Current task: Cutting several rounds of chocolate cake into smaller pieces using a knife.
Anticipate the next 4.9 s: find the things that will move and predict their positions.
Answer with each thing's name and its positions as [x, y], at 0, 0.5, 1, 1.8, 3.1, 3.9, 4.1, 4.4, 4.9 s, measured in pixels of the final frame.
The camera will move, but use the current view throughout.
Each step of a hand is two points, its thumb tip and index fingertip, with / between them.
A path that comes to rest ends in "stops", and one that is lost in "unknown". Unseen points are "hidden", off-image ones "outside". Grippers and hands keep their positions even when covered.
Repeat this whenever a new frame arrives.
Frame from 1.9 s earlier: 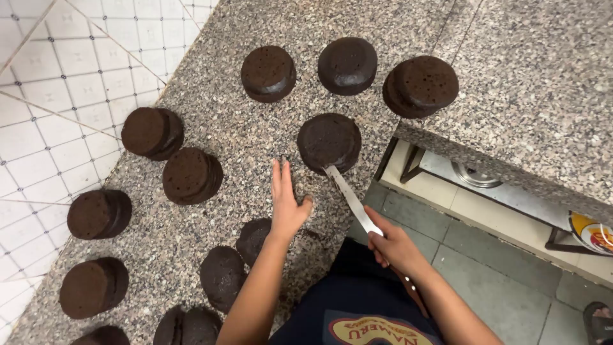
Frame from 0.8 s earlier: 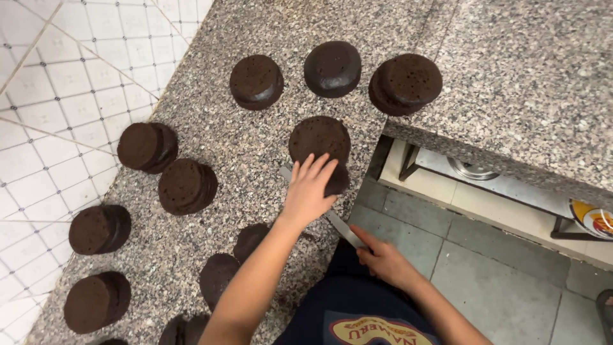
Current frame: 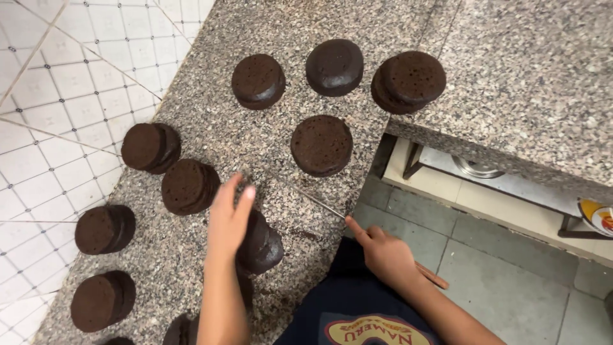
long serrated knife with wooden handle: [335, 214] [390, 182] [366, 192] [361, 194] [350, 180] [349, 198] [365, 222] [360, 184] [379, 219]
round chocolate cake: [322, 146] [331, 142] [319, 178] [318, 180] [312, 176] [307, 172] [311, 173] [313, 166] [309, 167]
left hand: [250, 189]/[237, 173] [340, 117]/[331, 103] [297, 171]/[284, 172] [327, 217]/[322, 176] [325, 211]/[310, 168] [324, 202]/[311, 165] [332, 200]/[312, 165] [342, 212]/[318, 171] [322, 199]/[313, 163]
right hand: [369, 245]/[349, 218] [401, 227]/[407, 198] [375, 219]/[375, 194] [374, 219]/[371, 195] [363, 201]/[358, 177] [360, 217]/[355, 193] [379, 244]/[370, 219] [374, 206]/[370, 181] [394, 237]/[384, 213]

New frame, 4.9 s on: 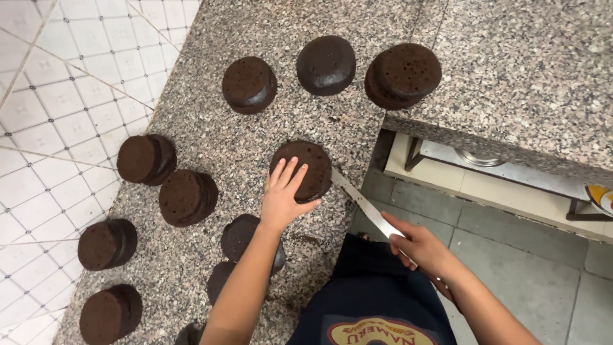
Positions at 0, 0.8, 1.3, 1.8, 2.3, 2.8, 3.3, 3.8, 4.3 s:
long serrated knife with wooden handle: [376, 218] [369, 208] [362, 193] [348, 191] [369, 209] [357, 189] [353, 211] [342, 210] [316, 221]
round chocolate cake: [301, 171] [311, 170] [302, 163] [300, 161] [312, 169] [301, 161] stops
left hand: [318, 202]/[306, 166] [344, 207]/[316, 173] [315, 193]/[289, 153] [317, 190]/[290, 154] [338, 199]/[298, 173] [316, 191]/[284, 157] [314, 189]/[283, 156] [311, 186]/[280, 159] [285, 179]/[263, 161]
right hand: [392, 237]/[381, 212] [384, 234]/[378, 208] [375, 214]/[367, 187] [360, 209]/[349, 184] [383, 233]/[376, 209] [369, 209]/[362, 185] [364, 229]/[358, 203] [348, 224]/[342, 198] [332, 237]/[321, 212]

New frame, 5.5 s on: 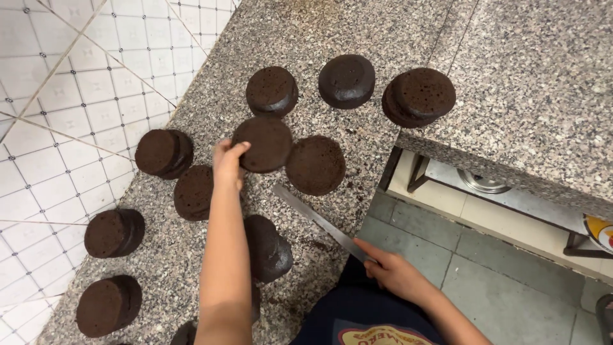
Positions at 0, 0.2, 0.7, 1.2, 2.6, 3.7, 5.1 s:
long serrated knife with wooden handle: [340, 238] [347, 229] [399, 187] [379, 202] [333, 237] [385, 194] [366, 202]
round chocolate cake: [316, 165] [316, 165] [324, 167] [301, 172] [262, 190] [300, 182] [323, 191]
smooth-faced round chocolate cake layer: [262, 144] [249, 147] stops
left hand: [245, 144]/[232, 138] [243, 129]/[231, 120] [326, 161]/[299, 144] [281, 174]/[282, 154] [239, 198]/[241, 177] [277, 185]/[281, 168] [334, 229]/[327, 186]
right hand: [367, 265]/[355, 238] [376, 267]/[365, 240] [416, 233]/[417, 205] [403, 246]/[404, 220] [368, 258]/[350, 236] [406, 240]/[403, 214] [378, 225]/[375, 202]

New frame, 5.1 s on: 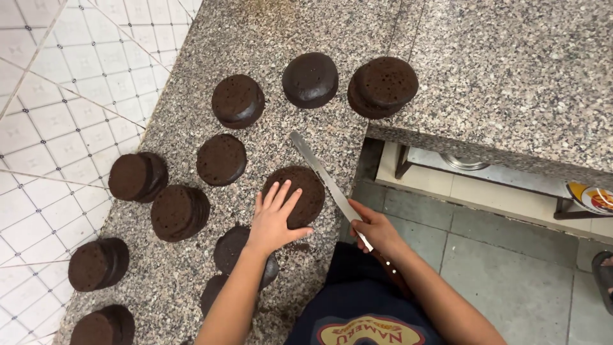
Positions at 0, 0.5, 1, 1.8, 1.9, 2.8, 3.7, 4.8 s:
long serrated knife with wooden handle: [341, 201] [343, 200] [349, 211] [350, 219] [346, 203] [337, 205] [339, 189] [356, 227]
round chocolate cake: [294, 196] [294, 194] [294, 196] [294, 195] [296, 190] [289, 186] [290, 184] [295, 184]
left hand: [312, 232]/[299, 191] [312, 226]/[300, 188] [312, 225]/[300, 190] [325, 222]/[297, 187] [332, 226]/[300, 190] [309, 215]/[292, 179] [311, 219]/[294, 181] [321, 208]/[296, 177]
right hand: [354, 224]/[351, 200] [356, 223]/[353, 200] [370, 241]/[364, 215] [370, 245]/[362, 221] [364, 231]/[357, 206] [351, 224]/[343, 200] [356, 211]/[347, 188] [375, 251]/[365, 227]

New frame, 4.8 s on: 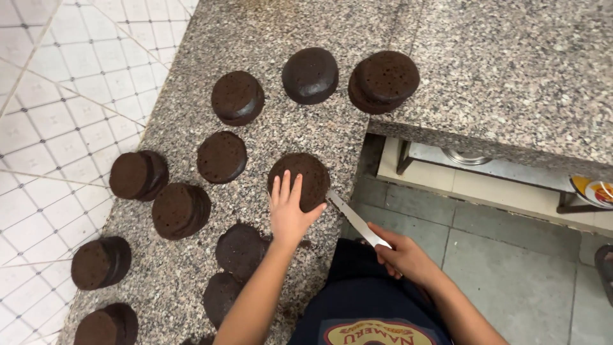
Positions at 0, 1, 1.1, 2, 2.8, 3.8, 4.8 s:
long serrated knife with wooden handle: [359, 224] [357, 212] [348, 206] [345, 190] [341, 208] [337, 199] [320, 231]
left hand: [324, 205]/[299, 175] [313, 206]/[297, 173] [312, 205]/[296, 173] [316, 211]/[298, 175] [318, 208]/[298, 175] [307, 203]/[274, 170] [292, 194]/[266, 174]
right hand: [379, 248]/[369, 224] [374, 234]/[366, 210] [362, 222]/[352, 198] [361, 211]/[352, 187] [352, 225]/[344, 200] [346, 211]/[338, 188] [345, 249]/[331, 226]

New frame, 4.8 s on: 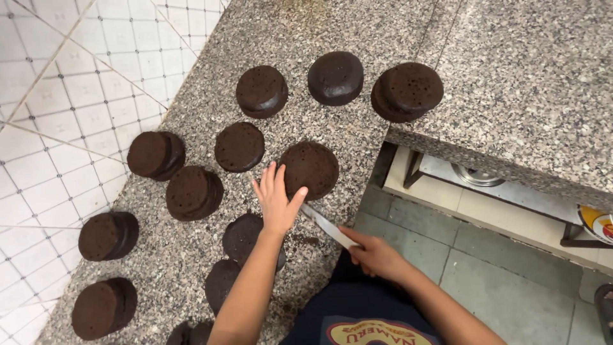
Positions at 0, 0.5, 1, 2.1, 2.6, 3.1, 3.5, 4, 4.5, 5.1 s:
long serrated knife with wooden handle: [329, 228] [329, 234] [331, 234] [384, 190] [385, 196] [385, 192] [382, 194] [380, 195] [390, 177] [322, 213]
round chocolate cake: [308, 171] [310, 172] [310, 172] [310, 172] [308, 171] [306, 170] [309, 170] [312, 170] [305, 173] [230, 132]
smooth-faced round chocolate cake layer: [239, 147] [239, 147] [248, 151] [304, 168] [308, 167] [306, 165] [309, 167] [312, 167] [304, 170] [224, 127]
thin round chocolate cake layer: hidden [241, 145] [246, 147] [304, 172] hidden hidden hidden hidden hidden hidden
left hand: [306, 189]/[281, 166] [242, 142]/[216, 137] [239, 144]/[217, 137] [285, 167]/[287, 154] [280, 150]/[278, 151] [270, 155]/[275, 153] [282, 158]/[274, 154] [303, 158]/[283, 158] [292, 168]/[293, 155] [216, 140]/[220, 131]
right hand: [351, 248]/[340, 225] [367, 264]/[353, 237] [369, 265]/[355, 239] [410, 243]/[406, 214] [405, 243]/[403, 217] [406, 241]/[407, 216] [403, 242]/[403, 216] [401, 240]/[400, 214] [408, 219]/[407, 195] [358, 237]/[344, 218]

